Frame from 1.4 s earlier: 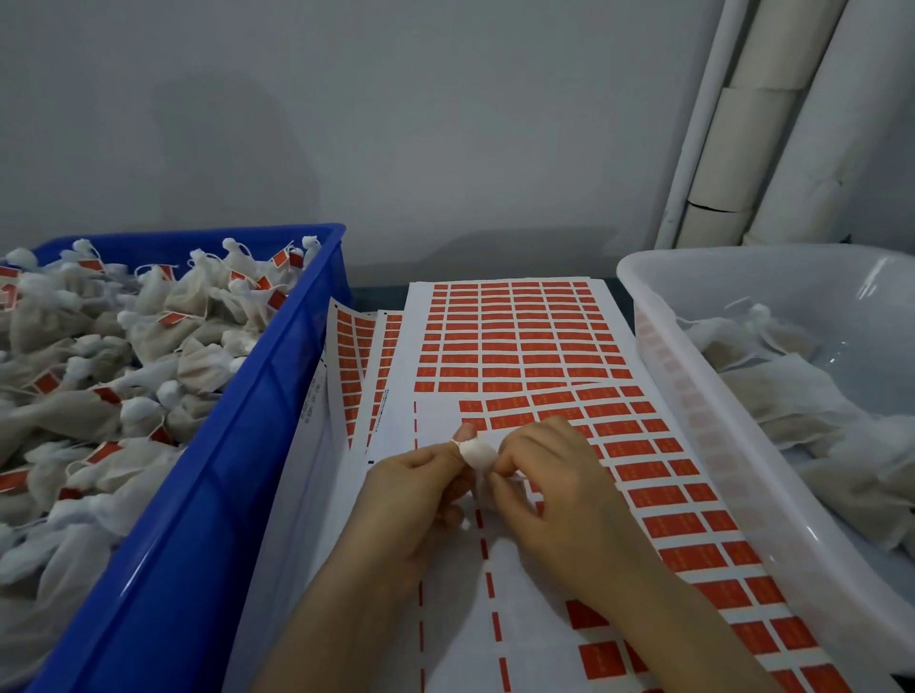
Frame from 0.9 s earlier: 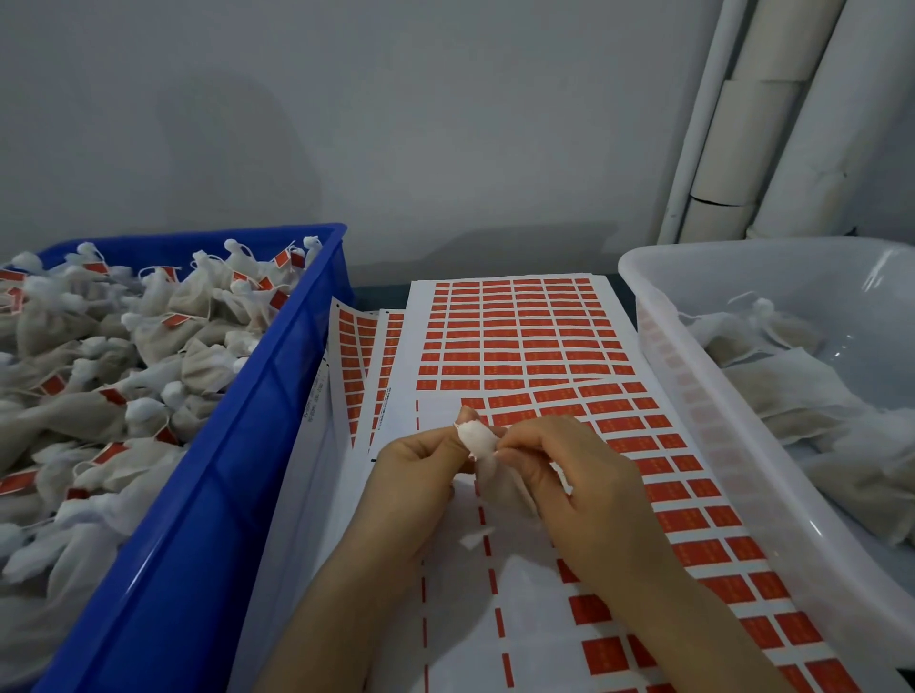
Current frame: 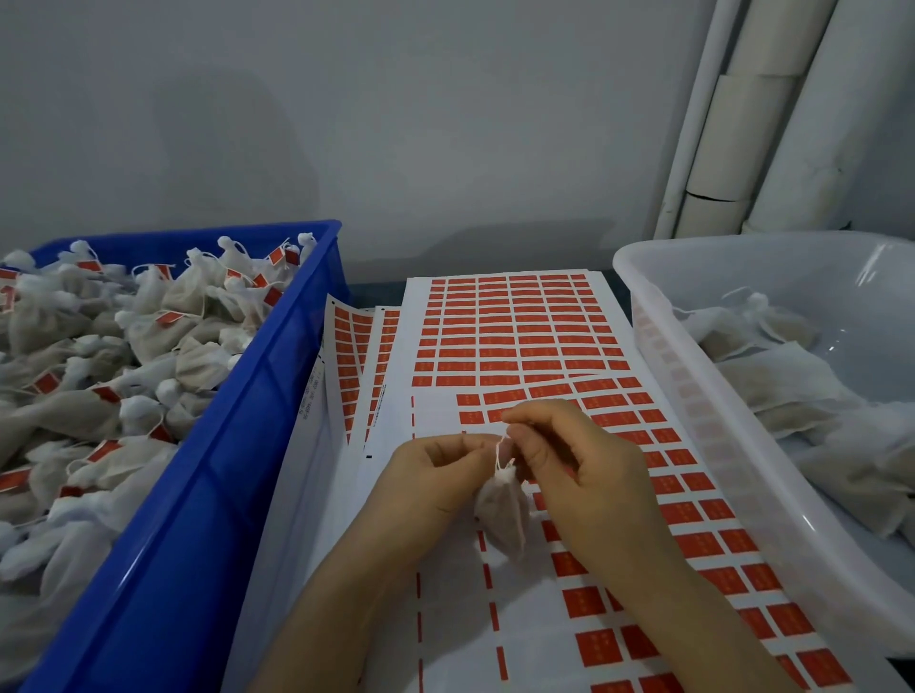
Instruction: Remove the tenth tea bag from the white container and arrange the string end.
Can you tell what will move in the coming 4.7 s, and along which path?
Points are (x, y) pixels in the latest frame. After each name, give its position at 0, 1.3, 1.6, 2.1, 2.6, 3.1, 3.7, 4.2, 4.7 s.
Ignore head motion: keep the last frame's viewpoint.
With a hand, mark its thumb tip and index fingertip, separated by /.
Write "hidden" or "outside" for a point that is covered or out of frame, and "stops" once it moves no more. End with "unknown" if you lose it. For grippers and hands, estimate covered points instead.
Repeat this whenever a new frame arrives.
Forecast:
white drawstring tea bag: (502, 512) (485, 517) (482, 516) (496, 528) (515, 546) (511, 545) (491, 562) (507, 550) (468, 503)
left hand: (494, 429)/(517, 456) (504, 416)/(519, 396) (518, 432)/(516, 429) (525, 441)/(526, 434) (533, 456)/(531, 475) (536, 425)/(554, 465) (531, 456)/(538, 478) (500, 427)/(512, 450) (422, 403)/(414, 402)
right hand: (506, 433)/(490, 413) (498, 432)/(486, 434) (520, 421)/(509, 436) (546, 405)/(535, 418) (544, 413)/(546, 437) (556, 407)/(556, 426) (541, 407)/(529, 423) (511, 419)/(496, 412) (482, 442)/(503, 387)

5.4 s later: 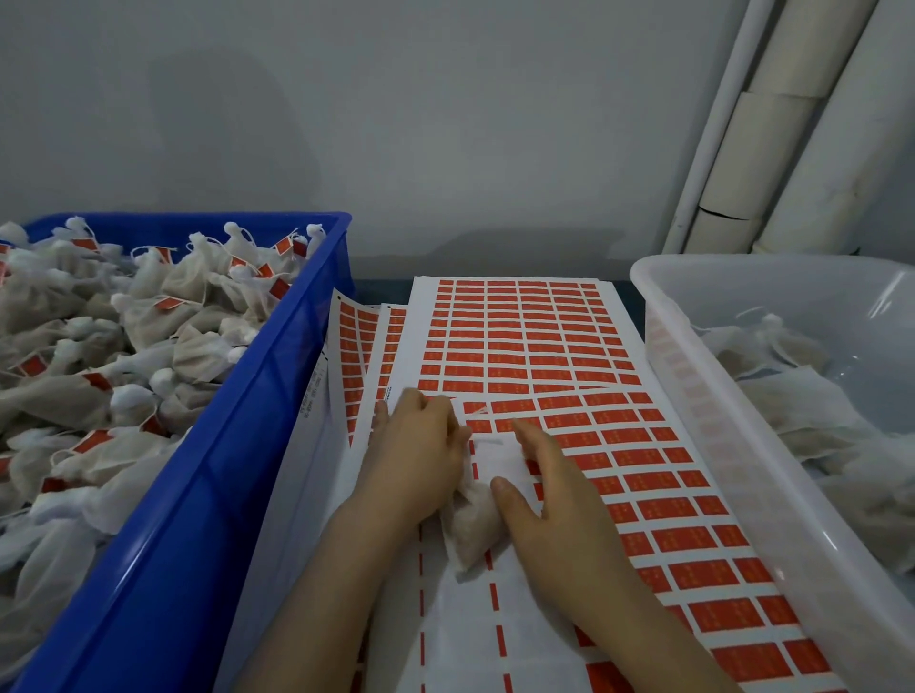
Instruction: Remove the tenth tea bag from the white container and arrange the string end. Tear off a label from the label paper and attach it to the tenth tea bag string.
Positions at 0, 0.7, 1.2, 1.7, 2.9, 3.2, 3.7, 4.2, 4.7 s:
white drawstring tea bag: (473, 524) (462, 488) (463, 485) (475, 482) (473, 490) (472, 490) (475, 490) (476, 489) (470, 482)
small red label: hidden hidden hidden (487, 389) (494, 396) (494, 396) (495, 407) (502, 415) (563, 383)
sheet of red labels: (586, 549) (573, 532) (583, 528) (586, 523) (579, 531) stops
left hand: (468, 422)/(461, 416) (448, 376)/(448, 383) (467, 415)/(460, 427) (441, 406)/(444, 418) (449, 405)/(455, 418) (448, 407)/(454, 416) (444, 402)/(447, 416) (437, 402)/(440, 415) (445, 378)/(447, 374)
right hand: (486, 467)/(511, 410) (494, 466)/(512, 415) (515, 454)/(523, 412) (494, 398)/(495, 374) (482, 424)/(484, 402) (481, 423)/(484, 404) (485, 421)/(493, 404) (515, 409)/(518, 407) (580, 380)/(566, 384)

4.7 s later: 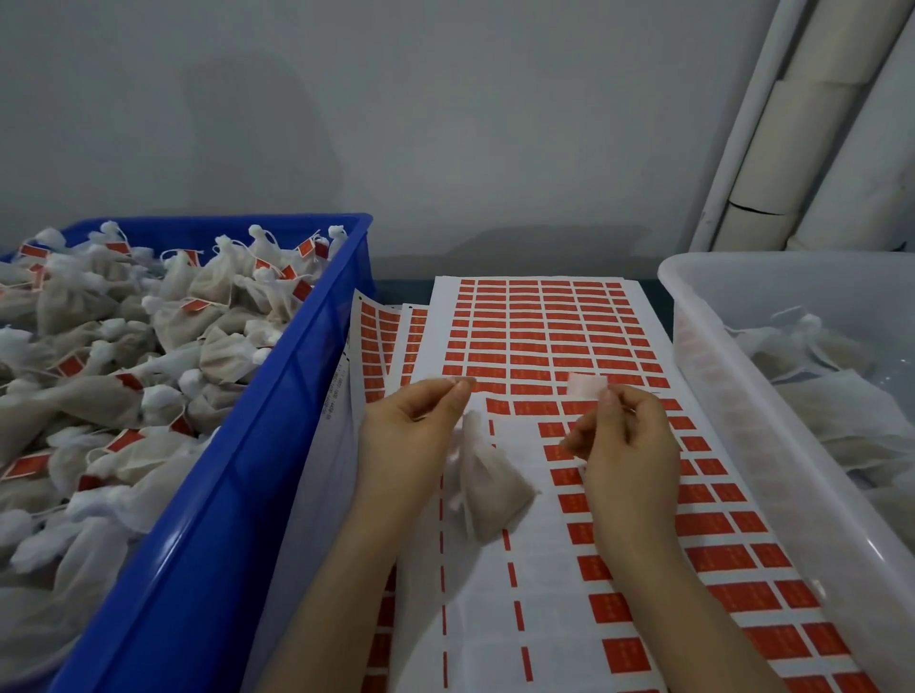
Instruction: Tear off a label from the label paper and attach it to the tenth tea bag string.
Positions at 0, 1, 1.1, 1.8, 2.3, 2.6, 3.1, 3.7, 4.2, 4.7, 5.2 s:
white drawstring tea bag: (492, 487) (516, 502) (516, 504) (521, 510) (518, 502) (516, 504) stops
small red label: (588, 387) (534, 394) (537, 395) (538, 396) (514, 396) (523, 400) (520, 397) (521, 399) (524, 394) (529, 393) (532, 389)
left hand: (467, 381)/(468, 376) (518, 389)/(532, 372) (518, 390)/(535, 374) (517, 394)/(548, 382) (512, 395)/(532, 382) (525, 398)/(517, 354) (517, 389)/(523, 375) (523, 399)/(542, 395) (529, 401)/(502, 353) (520, 399)/(521, 374) (519, 398)/(521, 376)
right hand: (606, 384)/(591, 387) (559, 394)/(560, 339) (556, 396)/(564, 332) (539, 400)/(553, 338) (574, 384)/(569, 376) (599, 374)/(560, 389) (549, 398)/(544, 390) (544, 407)/(530, 393) (543, 406)/(532, 396) (539, 408)/(539, 388) (542, 404)/(575, 347)

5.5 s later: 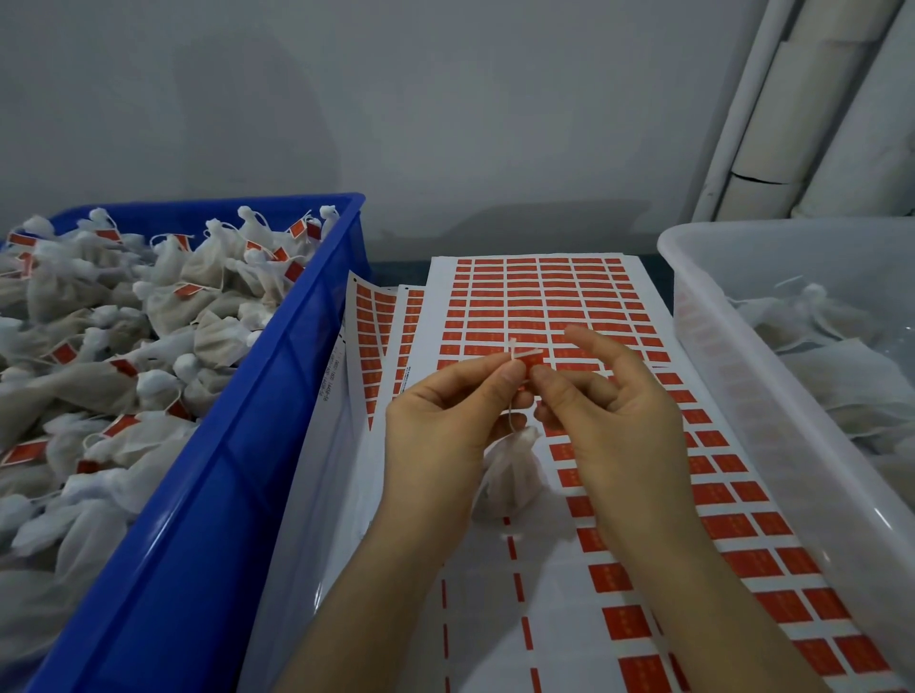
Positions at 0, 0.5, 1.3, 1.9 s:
small red label: (529, 363) (527, 364) (508, 389) (497, 377)
left hand: (515, 370)/(520, 353) (515, 365)/(517, 346) (508, 378)/(516, 384) (484, 364)/(489, 367)
right hand: (540, 374)/(563, 320) (539, 376)/(537, 362) (520, 389)/(515, 382) (502, 392)/(495, 369)

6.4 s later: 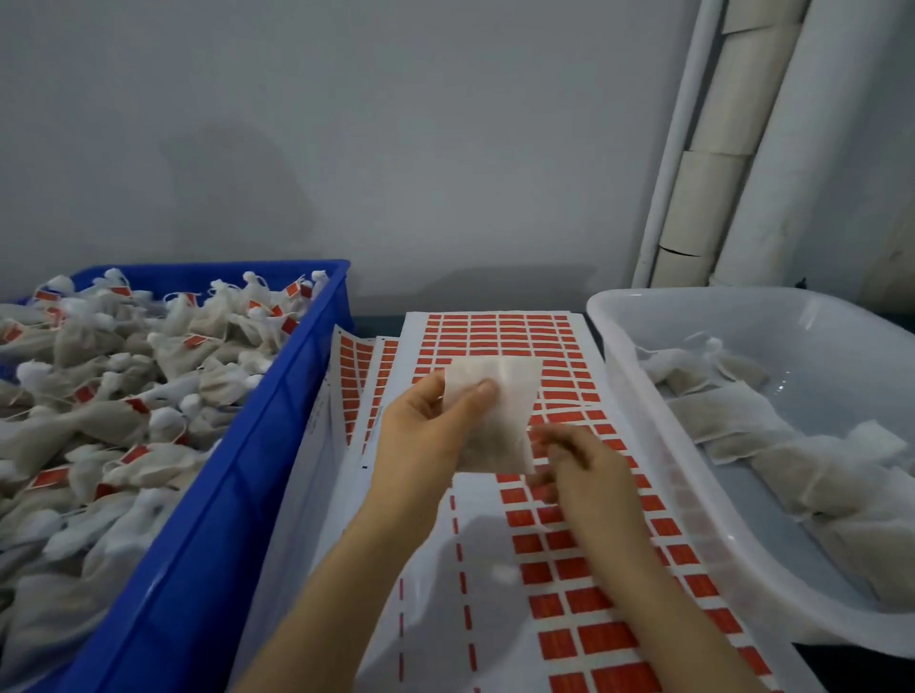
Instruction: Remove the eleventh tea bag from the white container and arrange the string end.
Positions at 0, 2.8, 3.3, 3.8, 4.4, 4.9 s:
white drawstring tea bag: (495, 416) hidden (460, 471) (466, 483) (460, 500) (463, 509)

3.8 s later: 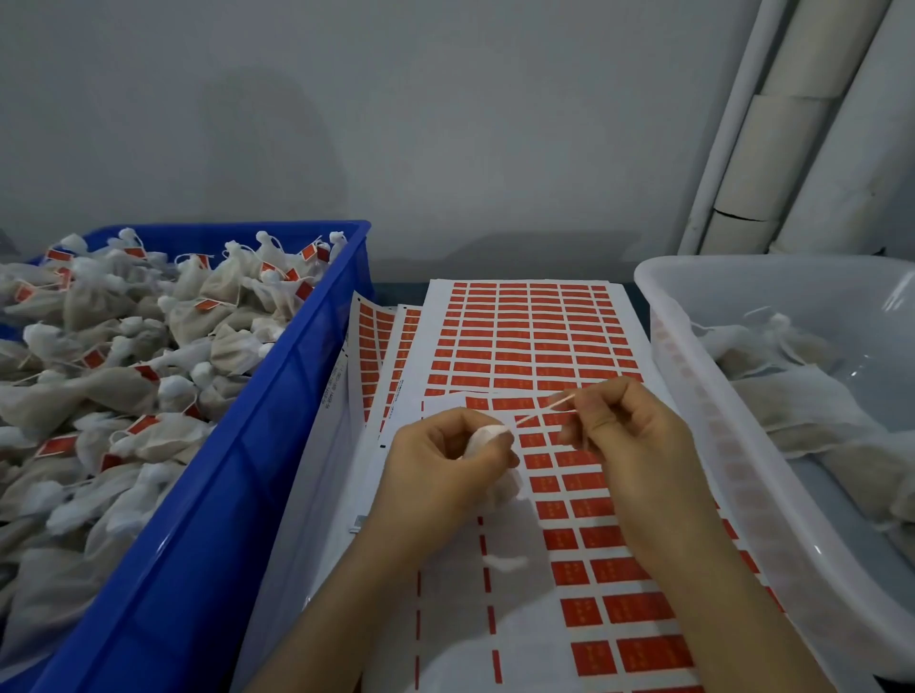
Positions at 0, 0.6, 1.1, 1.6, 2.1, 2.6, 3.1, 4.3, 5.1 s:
white drawstring tea bag: (495, 474) (489, 495) (492, 505) (502, 541) (514, 540) (469, 487) (478, 472) (506, 502) (483, 526)
left hand: (510, 422)/(510, 432) (531, 441)/(533, 472) (506, 440)/(533, 487) (531, 523)/(527, 546) (498, 500)/(491, 498) (457, 437)/(460, 448) (479, 430)/(483, 449) (505, 447)/(514, 435) (481, 421)/(503, 432)
right hand: (589, 390)/(564, 399) (589, 388)/(567, 404) (504, 442)/(494, 449) (483, 468)/(485, 492) (474, 476)/(489, 498) (478, 477)/(481, 477) (481, 468)/(490, 462) (508, 449)/(502, 419) (520, 425)/(501, 414)

